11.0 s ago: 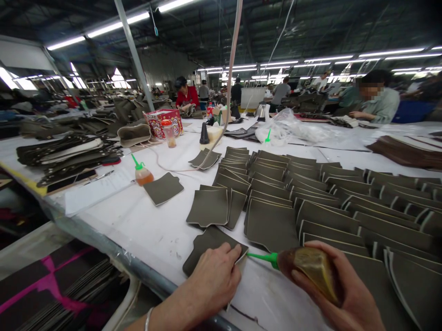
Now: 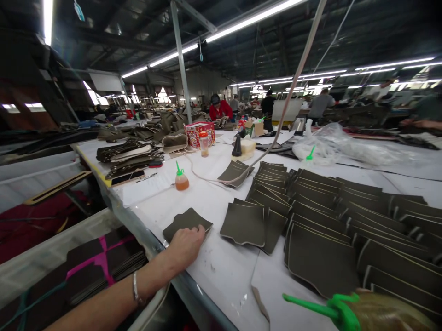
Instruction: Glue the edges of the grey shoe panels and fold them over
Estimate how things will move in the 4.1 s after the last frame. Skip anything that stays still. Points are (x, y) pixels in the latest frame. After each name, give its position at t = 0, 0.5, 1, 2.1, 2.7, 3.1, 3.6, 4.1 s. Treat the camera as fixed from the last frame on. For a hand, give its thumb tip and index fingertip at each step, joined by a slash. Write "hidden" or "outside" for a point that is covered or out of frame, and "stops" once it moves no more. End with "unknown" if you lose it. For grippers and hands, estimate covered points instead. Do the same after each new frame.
large amber glue bottle with green nozzle: hidden hidden outside outside (374, 327) (372, 327) outside outside
grey shoe panel: (187, 227) (240, 280) (248, 276) stops
left hand: (191, 238)/(199, 234) (251, 307)/(258, 295) (268, 296)/(277, 276) (268, 299)/(278, 281) (266, 298)/(276, 279) stops

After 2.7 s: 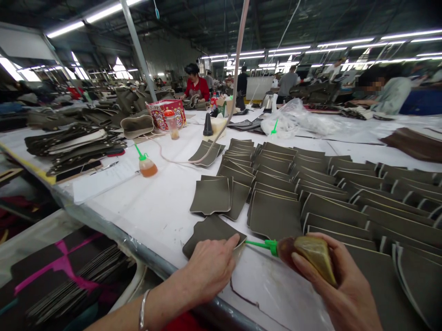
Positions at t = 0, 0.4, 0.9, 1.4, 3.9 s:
large amber glue bottle with green nozzle: (305, 256) (304, 256) (302, 263) (294, 288) (296, 283)
right hand: (298, 255)/(309, 239) (294, 256)/(305, 240) (293, 263)/(302, 244) (288, 282)/(292, 259) (288, 277)/(296, 256)

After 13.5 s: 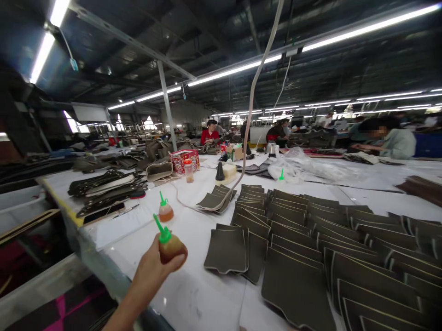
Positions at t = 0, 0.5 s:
left hand: (182, 253)/(172, 237) (169, 253)/(154, 242)

